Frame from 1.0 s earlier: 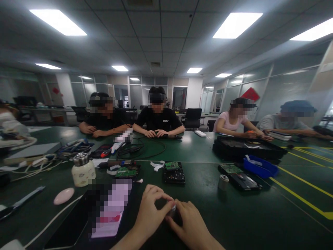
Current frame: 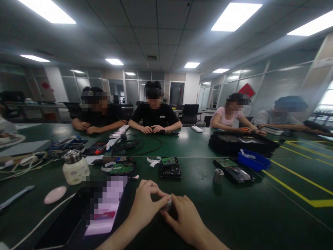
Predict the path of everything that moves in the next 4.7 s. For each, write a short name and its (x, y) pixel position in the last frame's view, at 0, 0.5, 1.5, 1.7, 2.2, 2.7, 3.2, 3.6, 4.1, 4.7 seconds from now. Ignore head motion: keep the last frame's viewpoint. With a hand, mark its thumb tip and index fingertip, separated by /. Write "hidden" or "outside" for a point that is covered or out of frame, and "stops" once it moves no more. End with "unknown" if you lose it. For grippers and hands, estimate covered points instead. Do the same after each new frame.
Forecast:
left hand: (170, 197)/(167, 199) (158, 190)/(154, 195) (171, 197)/(171, 196) (171, 197)/(169, 198) (170, 200)/(173, 198) (171, 197)/(167, 200) (169, 200)/(169, 198) (162, 188)/(161, 189) (166, 191)/(166, 192) (169, 197)/(167, 201)

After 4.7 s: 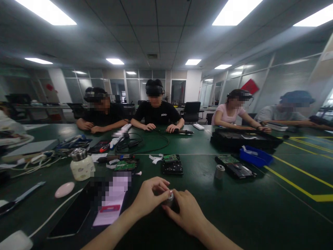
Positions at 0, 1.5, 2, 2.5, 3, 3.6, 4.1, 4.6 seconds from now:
left hand: (171, 192)/(169, 195) (160, 187)/(159, 183) (170, 189)/(169, 190) (171, 190)/(168, 192) (169, 200)/(174, 189) (172, 194)/(174, 192) (161, 184)/(160, 186) (168, 184)/(167, 184)

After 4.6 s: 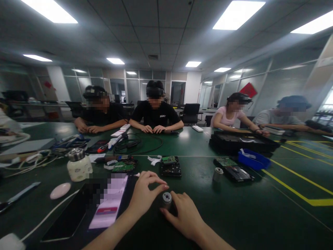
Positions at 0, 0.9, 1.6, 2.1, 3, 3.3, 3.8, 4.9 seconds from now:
left hand: (167, 186)/(165, 185) (172, 195)/(169, 195) (168, 197)/(171, 193) (168, 197)/(170, 193) (156, 184)/(155, 183) (160, 183)/(160, 182) (170, 197)/(168, 194) (159, 182)/(158, 185)

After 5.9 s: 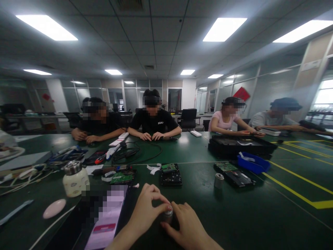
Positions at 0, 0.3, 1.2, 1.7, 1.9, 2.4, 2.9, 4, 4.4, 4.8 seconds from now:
left hand: (171, 205)/(170, 205) (173, 208)/(168, 205) (157, 189)/(156, 190) (159, 191)/(158, 192) (169, 205)/(167, 202) (169, 213)/(169, 200) (171, 207)/(171, 206) (154, 194)/(154, 193) (172, 207)/(171, 205) (171, 208)/(168, 206)

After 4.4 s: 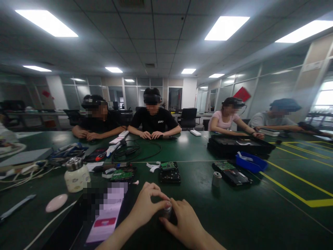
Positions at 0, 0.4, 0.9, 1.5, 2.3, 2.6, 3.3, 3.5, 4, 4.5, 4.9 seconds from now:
left hand: (170, 203)/(169, 201) (170, 204)/(167, 202) (167, 207)/(167, 203) (170, 203)/(167, 204) (167, 195)/(167, 197) (152, 191)/(151, 191) (170, 203)/(167, 202) (170, 205)/(166, 203) (169, 203)/(170, 202) (170, 202)/(172, 202) (155, 189)/(153, 192)

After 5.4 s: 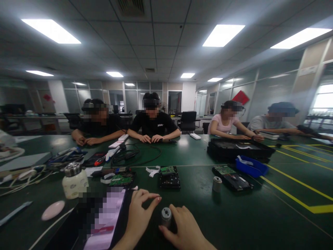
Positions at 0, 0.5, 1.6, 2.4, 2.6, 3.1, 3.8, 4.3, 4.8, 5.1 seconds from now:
left hand: (160, 198)/(159, 198) (169, 209)/(165, 210) (153, 194)/(153, 194) (166, 211)/(165, 208) (167, 211)/(166, 209) (169, 219)/(168, 202) (167, 211)/(168, 211) (156, 198)/(155, 199) (156, 198)/(155, 196) (168, 211)/(167, 208)

